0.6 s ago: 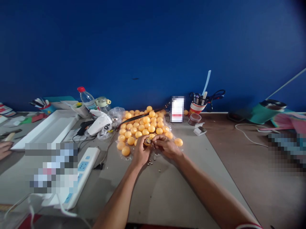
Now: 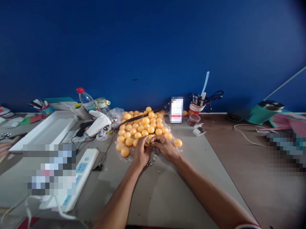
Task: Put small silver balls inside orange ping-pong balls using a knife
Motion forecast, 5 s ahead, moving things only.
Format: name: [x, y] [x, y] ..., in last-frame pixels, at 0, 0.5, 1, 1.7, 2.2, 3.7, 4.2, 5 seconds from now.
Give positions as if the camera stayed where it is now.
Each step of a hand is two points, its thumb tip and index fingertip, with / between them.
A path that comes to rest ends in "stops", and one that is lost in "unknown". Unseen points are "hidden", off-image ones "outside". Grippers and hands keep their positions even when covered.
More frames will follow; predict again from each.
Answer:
orange ping-pong ball filled with silver balls: [147, 142] [149, 144] [148, 144] [150, 145] [150, 145] hidden [140, 139] [139, 140]
right hand: [150, 144]/[152, 144] [150, 143]/[153, 145] [150, 145]/[153, 147] [150, 146]/[153, 147] [151, 146]/[154, 148] [160, 138]/[157, 138] [161, 143]/[160, 138] [157, 141]/[159, 143]

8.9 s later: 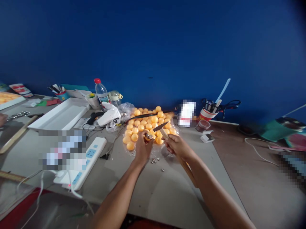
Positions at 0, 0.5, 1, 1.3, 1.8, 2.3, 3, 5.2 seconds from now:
small hammer with wooden handle: [175, 151] [175, 152] [175, 152] [175, 152] [175, 151] [175, 152] [180, 146] [177, 153]
orange ping-pong ball: hidden hidden [173, 158] [171, 168] [166, 199] outside hidden hidden
right hand: [164, 138]/[166, 144] [163, 139]/[167, 146] [161, 141]/[165, 147] [162, 140]/[165, 146] [163, 139]/[167, 144] [164, 139]/[167, 143] [170, 136]/[172, 139] [164, 144]/[168, 148]

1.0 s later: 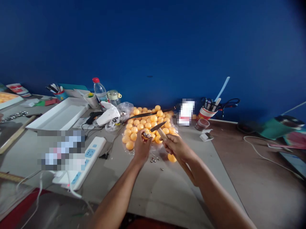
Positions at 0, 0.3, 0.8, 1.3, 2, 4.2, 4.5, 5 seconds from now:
small hammer with wooden handle: [174, 151] [174, 151] [175, 151] [175, 151] [179, 145] [176, 152] [177, 152] [174, 153]
orange ping-pong ball: [172, 157] [170, 167] [166, 198] [151, 227] hidden hidden hidden hidden
right hand: [160, 140]/[164, 146] [161, 140]/[164, 145] [162, 139]/[166, 144] [163, 139]/[166, 142] [169, 136]/[171, 138] [163, 143]/[167, 148] [164, 142]/[167, 147] [163, 145]/[167, 149]

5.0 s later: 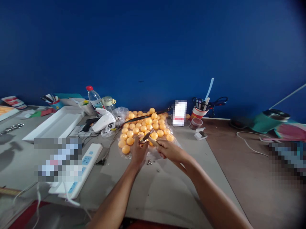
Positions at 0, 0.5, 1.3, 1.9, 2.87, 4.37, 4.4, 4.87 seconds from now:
right hand: [157, 147]/[161, 151] [156, 146]/[160, 149] [156, 146]/[161, 150] [156, 146]/[160, 151] [163, 140]/[161, 136] unknown

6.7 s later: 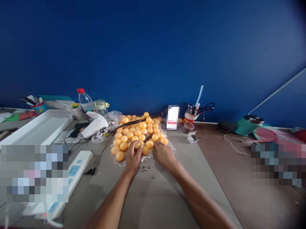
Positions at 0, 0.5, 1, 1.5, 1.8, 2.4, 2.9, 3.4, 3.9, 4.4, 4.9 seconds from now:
left hand: [141, 145]/[141, 143] [143, 145]/[140, 141] stops
right hand: [155, 149]/[153, 148] [160, 148]/[158, 146] [151, 148]/[154, 155] [151, 147]/[153, 155] [151, 147]/[153, 154] [152, 147]/[154, 154] [151, 147]/[156, 154] stops

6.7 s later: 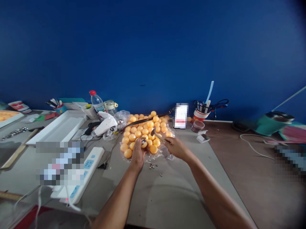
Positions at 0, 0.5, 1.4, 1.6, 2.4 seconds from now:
small hammer with wooden handle: [174, 147] [176, 150] [175, 150] [177, 151] [179, 155]
left hand: [140, 137]/[144, 139] [138, 137]/[143, 139] [145, 143]/[145, 139] [145, 144]/[144, 137] [143, 139]/[145, 139]
right hand: [164, 142]/[165, 147] [166, 143]/[166, 144] [165, 142]/[166, 138] [165, 142]/[166, 140] [155, 146]/[153, 141]

